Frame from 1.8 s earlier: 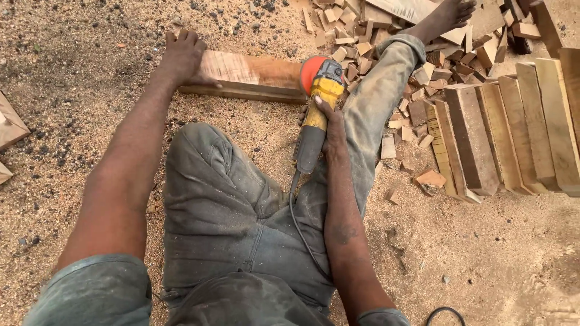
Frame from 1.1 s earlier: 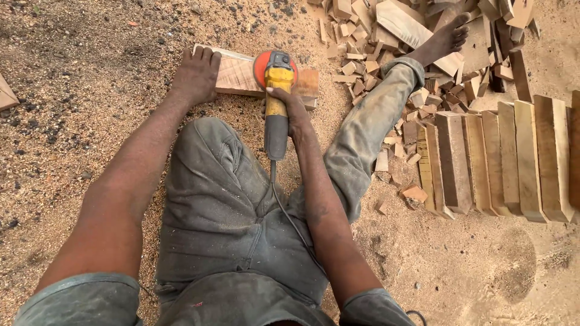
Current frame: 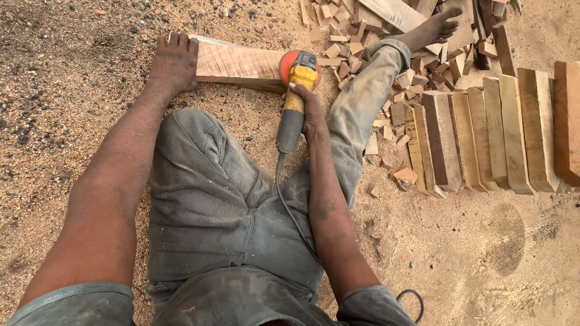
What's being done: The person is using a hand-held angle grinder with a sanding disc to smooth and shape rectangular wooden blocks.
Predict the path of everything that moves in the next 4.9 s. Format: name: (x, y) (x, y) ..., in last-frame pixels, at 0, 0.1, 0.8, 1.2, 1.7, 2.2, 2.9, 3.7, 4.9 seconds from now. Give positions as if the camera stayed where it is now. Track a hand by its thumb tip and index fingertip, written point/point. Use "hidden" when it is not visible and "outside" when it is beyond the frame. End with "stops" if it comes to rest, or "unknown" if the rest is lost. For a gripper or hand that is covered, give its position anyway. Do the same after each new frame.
yellow angle grinder with orange disc: (296, 95) (283, 96) (272, 99) (296, 84) (295, 119) (309, 115) (303, 126) (263, 149) (282, 135)
pale reddish wooden block with pointed end: (239, 63) (235, 61) (229, 63) (229, 61) (227, 60) (209, 51) outside stops
grey-brown wooden block with pointed end: (441, 139) (441, 139) (441, 139) (441, 139) (441, 139) (441, 139) (441, 139) (431, 131) (427, 94)
left hand: (190, 81)/(189, 41) (189, 79)/(189, 38) (189, 81)/(186, 40) (187, 83)/(182, 42) (186, 81)/(180, 38) (180, 76)/(169, 68) unknown
right hand: (292, 85)/(289, 87) (275, 89)/(274, 91) (265, 92)/(266, 90) (291, 71)/(286, 74) (292, 112)/(286, 113) (308, 112)/(303, 106) (301, 118)/(292, 118) (296, 152)/(291, 145) (286, 124)/(289, 103)

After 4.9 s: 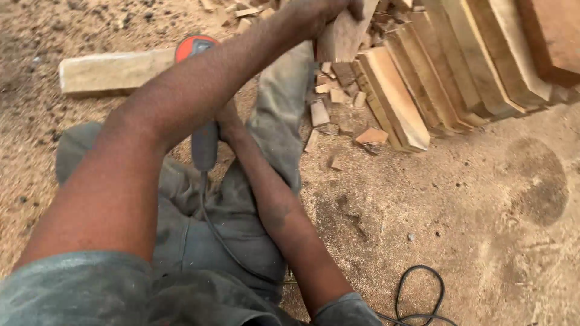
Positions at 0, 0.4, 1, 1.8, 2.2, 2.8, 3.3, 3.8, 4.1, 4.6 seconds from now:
yellow angle grinder with orange disc: (201, 113) (244, 98) (216, 105) (167, 105) (215, 77) (206, 85) (153, 112) (189, 93) (168, 106) (238, 72)
grey-brown wooden block with pointed end: (346, 32) (150, 10) (190, 78) (183, 76) (184, 77) (184, 79) (193, 72) (183, 79) stops
left hand: (363, 14)/(350, 8) (136, 19)/(126, 14) (156, 118)/(135, 95) (151, 115)/(128, 91) (154, 115)/(131, 91) (154, 117)/(130, 94) (150, 113)/(130, 94) (152, 120)/(129, 95) stops
right hand: (196, 100)/(201, 82) (238, 91)/(235, 95) (205, 100)/(209, 104) (154, 105)/(163, 106) (204, 69)/(210, 73) (194, 78)/(199, 86) (138, 113)/(147, 113) (177, 85)/(183, 90) (154, 105)/(166, 106) (228, 60)/(231, 65)

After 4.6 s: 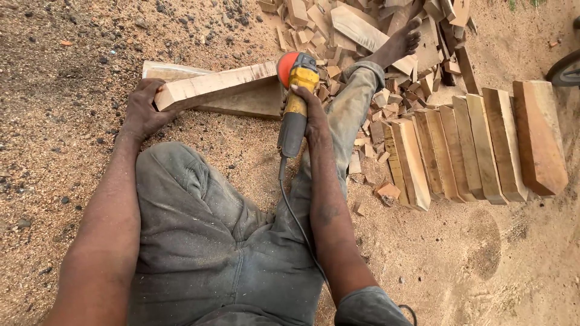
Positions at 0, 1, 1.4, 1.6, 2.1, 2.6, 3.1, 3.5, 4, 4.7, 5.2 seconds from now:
yellow angle grinder with orange disc: (296, 98) (275, 105) (283, 100) (300, 96) (299, 120) (299, 115) (252, 107) (256, 102) (248, 109) (258, 105) (253, 112)
grey-brown wooden block with pointed end: (222, 85) (213, 84) (215, 84) (221, 81) (221, 73) (205, 93) (201, 98) (204, 97) stops
left hand: (183, 115)/(167, 86) (183, 112)/(165, 85) (183, 109)/(166, 84) (184, 109)/(166, 82) (183, 107)/(160, 76) (156, 94)/(154, 110) (146, 79)/(146, 106) (152, 85)/(152, 109) (154, 82)/(149, 104) (150, 84)/(148, 106) (148, 83)/(146, 104)
right hand: (294, 87)/(289, 89) (270, 97)/(265, 99) (277, 90)/(272, 94) (297, 84)/(291, 86) (298, 111)/(291, 112) (298, 110)/(291, 108) (245, 100)/(242, 100) (247, 95)/(243, 97) (242, 104)/(241, 105) (250, 102)/(249, 100) (245, 108)/(244, 108)

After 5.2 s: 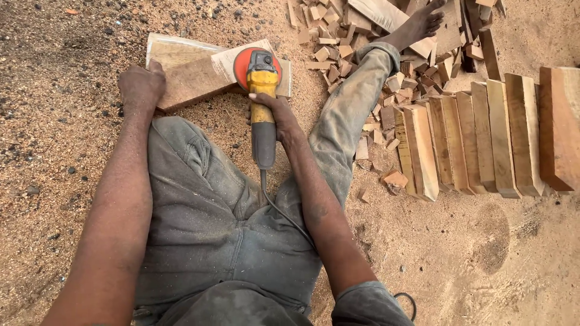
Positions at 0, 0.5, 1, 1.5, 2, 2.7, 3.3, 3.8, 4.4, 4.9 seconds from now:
yellow angle grinder with orange disc: (262, 101) (260, 102) (280, 89) (294, 108) (330, 107) (312, 104) (258, 90) (288, 92) (296, 95) (307, 98)
grey-brown wooden block with pointed end: (210, 76) (214, 76) (214, 74) (211, 55) (247, 66) (239, 68) (227, 71) (239, 70) (241, 70) (248, 68)
left hand: (155, 63)/(153, 85) (158, 63)/(152, 81) (154, 62)/(148, 81) (142, 55)/(143, 76) (276, 113)/(260, 121) (214, 99)/(189, 50) (204, 96)/(188, 52) stops
right hand: (253, 96)/(253, 96) (252, 95)/(252, 93) (273, 79)/(269, 81) (289, 98)/(284, 96) (331, 101)/(321, 97) (311, 96)/(305, 94) (250, 80)/(250, 81) (283, 80)/(280, 82) (291, 84)/(288, 86) (302, 87)/(297, 90)

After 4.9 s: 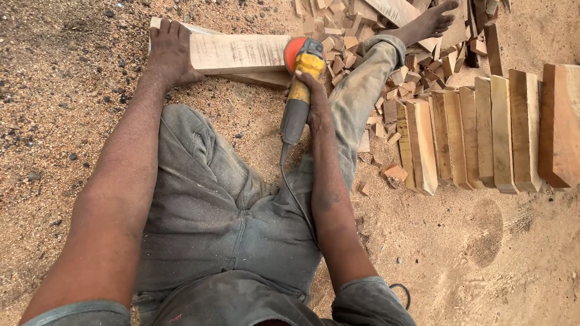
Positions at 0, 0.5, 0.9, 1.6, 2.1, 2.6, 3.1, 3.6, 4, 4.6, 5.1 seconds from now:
yellow angle grinder with orange disc: (302, 85) (292, 82) (276, 80) (292, 87) (286, 120) (310, 116) (281, 109) (211, 90) (230, 97) (257, 103) (221, 101)
grey-brown wooden block with pointed end: (243, 53) (228, 52) (221, 52) (224, 52) (222, 54) (227, 57) (239, 69) (249, 70) (253, 69) (240, 68) (250, 68)
left hand: (200, 82)/(182, 31) (200, 79)/(180, 29) (196, 77)/(176, 30) (198, 79)/(173, 33) (203, 85)/(167, 36) (182, 62)/(152, 42) (194, 80)/(176, 52) (199, 75)/(183, 51) (201, 81)/(184, 54) (200, 84)/(182, 51) (197, 81)/(180, 52)
right hand: (297, 73)/(292, 77) (286, 71)/(283, 74) (268, 70)/(267, 70) (290, 73)/(284, 76) (283, 105)/(279, 105) (311, 114)/(299, 108) (275, 99)/(272, 98) (197, 81)/(200, 83) (218, 88)/(218, 91) (250, 95)/(247, 96) (209, 98)/(211, 96)

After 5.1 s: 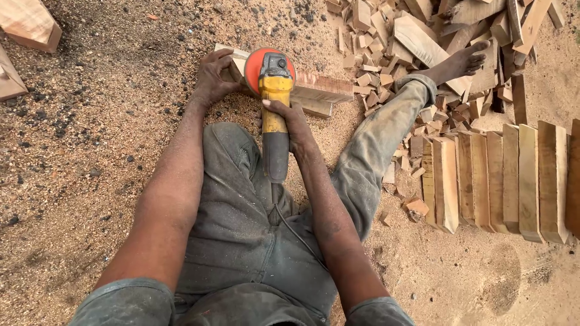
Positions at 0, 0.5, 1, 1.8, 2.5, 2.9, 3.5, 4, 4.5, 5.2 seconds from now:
yellow angle grinder with orange disc: (275, 107) (320, 118) (345, 118) (335, 116) (375, 124) (371, 122) (315, 107) (331, 104) (308, 109) (313, 115)
grey-brown wooden block with pointed end: (295, 83) (282, 81) (284, 80) (277, 80) (266, 69) (282, 85) (263, 85) (268, 86) stops
left hand: (247, 90)/(237, 65) (244, 94)/(234, 61) (243, 93)/(233, 61) (241, 94)/(232, 62) (225, 78)/(208, 58) (230, 115)/(239, 64) (237, 106)/(235, 68) (230, 104)/(239, 66) stops
right hand: (267, 103)/(265, 102) (317, 109)/(310, 112) (344, 106)/(336, 107) (333, 107)/(324, 110) (378, 119)/(367, 116) (374, 116)/(364, 113) (312, 98)/(305, 100) (329, 93)/(322, 95) (303, 102)/(300, 103) (309, 111)/(304, 109)

